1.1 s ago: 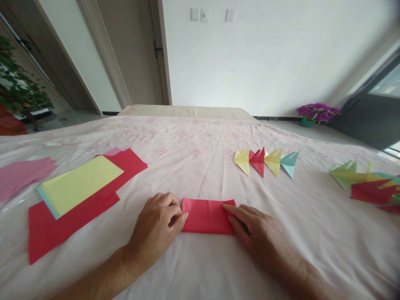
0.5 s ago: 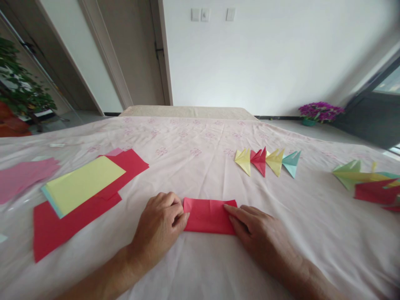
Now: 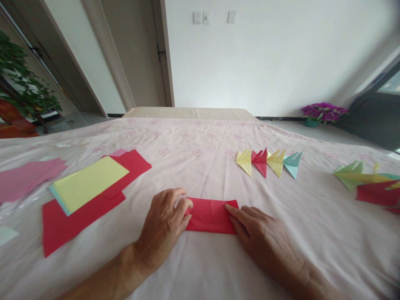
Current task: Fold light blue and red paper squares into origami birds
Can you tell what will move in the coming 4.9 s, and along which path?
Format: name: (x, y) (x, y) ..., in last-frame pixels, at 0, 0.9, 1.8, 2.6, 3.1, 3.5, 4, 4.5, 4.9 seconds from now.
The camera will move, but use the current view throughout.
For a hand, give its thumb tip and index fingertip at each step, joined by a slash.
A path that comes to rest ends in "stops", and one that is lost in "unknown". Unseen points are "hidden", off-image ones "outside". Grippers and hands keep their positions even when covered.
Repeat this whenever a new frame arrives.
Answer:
red paper square: (211, 216) (212, 216) (211, 215) (212, 216) (213, 221) (208, 250) (205, 251) (192, 268) (187, 281)
left hand: (186, 211)/(191, 210) (206, 263)/(217, 223) (209, 283)/(230, 239) (165, 275)/(188, 238) (190, 225)/(182, 186) (174, 280)/(198, 287) (160, 260)/(183, 265) (156, 261)/(158, 265) (154, 266)/(153, 257)
right hand: (233, 217)/(228, 217) (237, 220)/(233, 219) (241, 221)/(233, 211) (239, 219)/(230, 199) (239, 234)/(233, 201) (250, 254)/(236, 236) (250, 261)/(229, 241) (253, 251)/(244, 219) (257, 254)/(241, 225)

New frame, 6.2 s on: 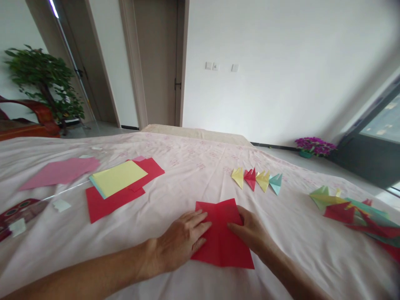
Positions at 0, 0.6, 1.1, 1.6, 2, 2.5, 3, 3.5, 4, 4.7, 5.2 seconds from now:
red paper square: (221, 232) (218, 233) (217, 232) (217, 234) (213, 234) (211, 235) (211, 235) (210, 235) (210, 235) (211, 236) (217, 240)
left hand: (204, 239)/(216, 226) (203, 233)/(209, 217) (200, 227)/(206, 212) (201, 227)/(205, 210) (198, 225)/(202, 208) (195, 219)/(200, 203) (195, 215)/(200, 204) (193, 213)/(200, 205) (193, 211)/(199, 205) (196, 209)/(203, 198) (202, 219)/(205, 204)
right hand: (229, 222)/(223, 213) (226, 218)/(219, 215) (224, 211)/(219, 205) (230, 220)/(216, 208) (227, 223)/(211, 213) (222, 223)/(209, 217) (219, 222)/(210, 222) (218, 223)/(210, 224) (218, 224)/(210, 226) (217, 225)/(211, 226) (225, 221)/(214, 215)

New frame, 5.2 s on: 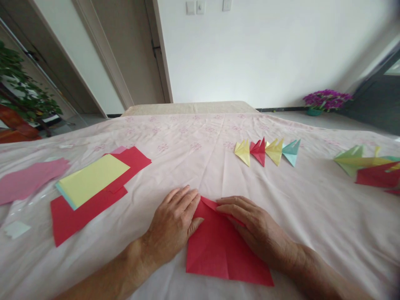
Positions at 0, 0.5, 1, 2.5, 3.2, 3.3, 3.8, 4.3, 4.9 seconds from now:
red paper square: (223, 243) (225, 242) (224, 243) (228, 247) (214, 243) (212, 240) (204, 262) (211, 237) (204, 234)
left hand: (200, 215)/(203, 196) (197, 213)/(203, 197) (190, 212)/(206, 200) (217, 244)/(219, 206) (198, 219)/(197, 193) (194, 212)/(194, 189) (189, 230)/(184, 203) (208, 204)/(209, 207) (216, 218)/(223, 215)
right hand: (231, 216)/(215, 211) (237, 218)/(225, 216) (234, 225)/(226, 222) (262, 255)/(246, 256) (227, 269)/(229, 224) (228, 267)/(230, 224) outside/(227, 296) (223, 285)/(212, 276) (252, 258)/(241, 246)

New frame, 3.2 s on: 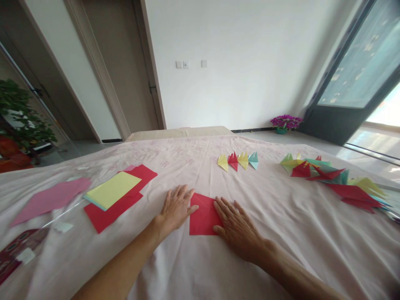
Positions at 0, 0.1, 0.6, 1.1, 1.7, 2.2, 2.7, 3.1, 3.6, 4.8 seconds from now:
red paper square: (206, 215) (205, 214) (201, 224) (204, 210) (200, 211) stops
left hand: (196, 205)/(194, 190) (193, 201)/(191, 188) (190, 211)/(186, 196) (201, 193)/(202, 196) (206, 200)/(210, 199) (207, 201)/(213, 200) (207, 202)/(213, 203) stops
right hand: (214, 226)/(214, 203) (215, 226)/(215, 204) (214, 233)/(214, 234) (211, 229)/(206, 228) (228, 219)/(222, 215) (229, 217)/(224, 215) (232, 219)/(227, 218) (232, 218)/(227, 218) (232, 219)/(227, 218) (231, 211)/(222, 202)

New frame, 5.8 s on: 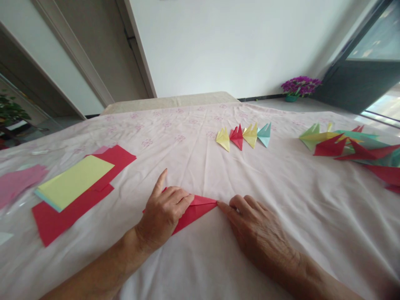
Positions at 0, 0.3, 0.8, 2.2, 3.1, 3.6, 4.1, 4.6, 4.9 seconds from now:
red paper square: (186, 211) (184, 211) (182, 210) (182, 204) (176, 201) stops
left hand: (188, 198)/(195, 198) (180, 201)/(190, 199) (172, 204)/(187, 198) (176, 190)/(183, 190) (218, 248)/(211, 199) (207, 240)/(202, 196) (218, 248)/(214, 199) (212, 248)/(213, 202) (212, 247)/(212, 203)

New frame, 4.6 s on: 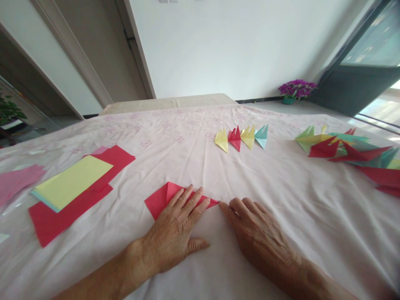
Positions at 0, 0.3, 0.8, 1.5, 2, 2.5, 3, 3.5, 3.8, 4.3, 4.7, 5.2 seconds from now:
red paper square: (174, 202) (173, 202) (173, 203) (178, 203) (175, 206) (175, 209) (167, 249) (176, 233) (185, 224) (205, 241) (209, 245) (210, 227)
left hand: (210, 246)/(211, 202) (210, 245)/(210, 203) (208, 244)/(209, 202) (187, 240)/(189, 199) (159, 263)/(172, 223) (166, 223)/(164, 208) (192, 288)/(203, 288) (161, 242)/(169, 220) (174, 233)/(182, 210) (179, 226)/(191, 213) (179, 226)/(191, 211) (182, 217)/(192, 203)
right hand: (231, 221)/(226, 216) (231, 219)/(226, 215) (223, 218)/(214, 201) (217, 223)/(209, 198) (224, 219)/(215, 200) (225, 227)/(214, 214) (201, 222)/(198, 215) (201, 229)/(194, 197) (214, 219)/(201, 203) (220, 214)/(207, 181) (235, 220)/(243, 182) (222, 201)/(225, 176)

